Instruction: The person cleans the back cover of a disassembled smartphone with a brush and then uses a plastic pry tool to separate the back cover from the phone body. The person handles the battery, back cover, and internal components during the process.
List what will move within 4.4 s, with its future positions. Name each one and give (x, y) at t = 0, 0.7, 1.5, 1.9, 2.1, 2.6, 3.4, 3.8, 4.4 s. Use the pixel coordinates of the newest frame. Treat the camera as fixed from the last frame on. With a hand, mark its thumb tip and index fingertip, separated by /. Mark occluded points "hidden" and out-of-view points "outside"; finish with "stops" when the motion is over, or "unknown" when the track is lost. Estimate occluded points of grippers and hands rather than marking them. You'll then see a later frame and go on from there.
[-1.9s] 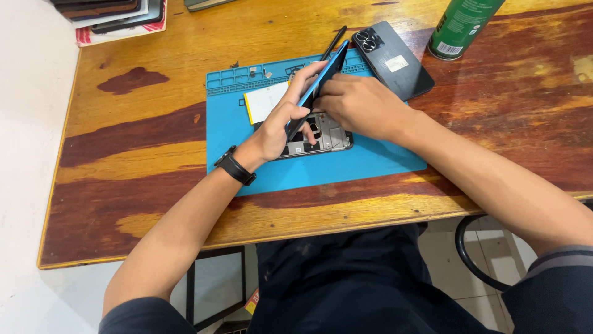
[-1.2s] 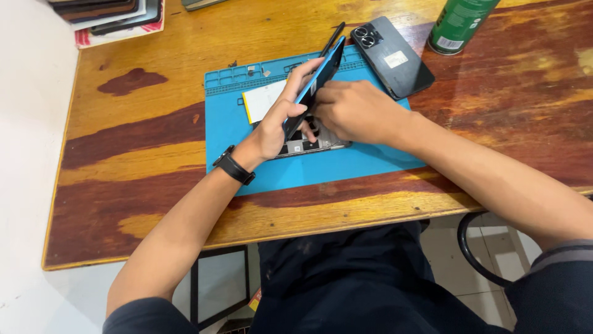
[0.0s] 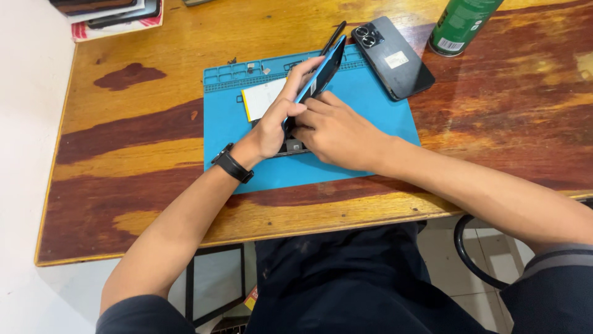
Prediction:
blue phone back cover with black inside: (317, 82) (307, 86) (309, 87) (312, 85) (311, 86) (312, 87) (298, 52) (281, 82) (285, 106)
left hand: (300, 107)/(323, 57) (287, 90)/(317, 54) (288, 93)/(318, 57) (289, 94)/(319, 56) (290, 95)/(320, 57) (291, 96)/(320, 58) (285, 75)/(275, 35) (288, 81)/(288, 72) (253, 60)/(308, 73)
right hand: (306, 142)/(301, 139) (309, 137)/(296, 128) (304, 140)/(301, 134) (304, 139)/(305, 132) (300, 140)/(303, 131) (308, 142)/(300, 134) (324, 106)/(322, 102) (335, 102)/(332, 101) (332, 86)/(328, 76)

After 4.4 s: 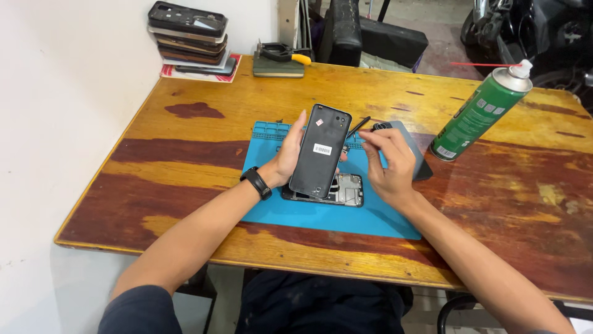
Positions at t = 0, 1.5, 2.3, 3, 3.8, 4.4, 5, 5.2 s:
blue phone back cover with black inside: (321, 150) (332, 156) (352, 158) (336, 162) (339, 169) (332, 154) (287, 133) (276, 137)
left hand: (304, 112)/(344, 129) (321, 119)/(351, 137) (336, 130)/(355, 110) (320, 115)/(356, 132) (326, 121)/(361, 140) (316, 107)/(350, 124) (297, 99)/(279, 86) (291, 110)/(272, 93)
right hand: (363, 141)/(362, 134) (355, 133)/(358, 128) (362, 129)/(367, 126) (361, 131)/(364, 127) (353, 137)/(353, 129) (363, 127)/(363, 122) (360, 142)/(362, 136) (352, 147)/(356, 142)

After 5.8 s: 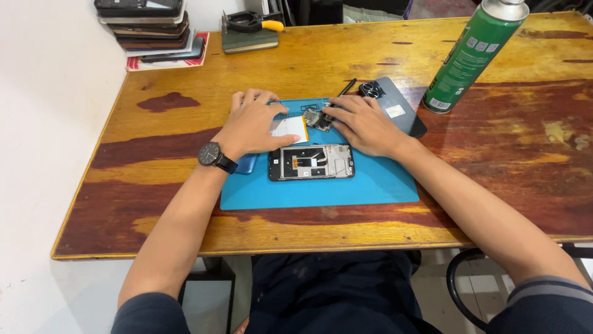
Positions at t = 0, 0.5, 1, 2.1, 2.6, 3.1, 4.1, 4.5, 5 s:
white phone battery with yellow edges: (290, 130) (289, 127) (295, 133) (317, 118) (313, 118) (312, 119) (318, 123) stops
black-handled brush: (337, 100) (334, 121) (341, 115) (362, 111) (365, 117) (365, 118) (357, 127) (361, 118) (362, 119)
left hand: (294, 141)/(283, 116) (298, 143)/(285, 116) (303, 142)/(289, 128) (320, 125)/(320, 138) (313, 118)/(315, 135) (310, 113)/(316, 129) (323, 130)/(324, 123) (328, 133)/(328, 129) (326, 132)/(336, 106)
right hand: (334, 124)/(324, 106) (336, 129)/(332, 119) (328, 131)/(329, 114) (344, 110)/(342, 102) (342, 109)/(337, 106) (342, 109)/(341, 113) (336, 118)/(353, 121) (336, 118)/(333, 123) (330, 120)/(337, 113)

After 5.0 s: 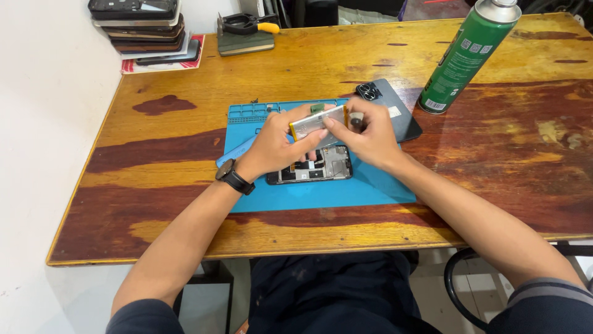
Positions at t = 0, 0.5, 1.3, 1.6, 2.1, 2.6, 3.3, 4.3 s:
white phone battery with yellow edges: (320, 127) (315, 123) (308, 123) (307, 123) (309, 121) (304, 118) (302, 117) (309, 127)
black-handled brush: (359, 124) (355, 146) (349, 152) (350, 153) (370, 131) (354, 121) (340, 116) (334, 115)
left hand: (323, 135)/(333, 109) (316, 132)/(324, 115) (308, 123)/(317, 113) (310, 115)/(318, 116) (312, 115)/(315, 117) (308, 113)/(312, 113) (307, 112)/(308, 110) (314, 124)/(315, 119)
right hand: (328, 123)/(334, 116) (326, 131)/(323, 122) (334, 149)/(309, 119) (336, 150)/(312, 127) (340, 145)/(343, 102) (332, 120)/(345, 112) (334, 118)/(337, 113) (332, 118)/(333, 108)

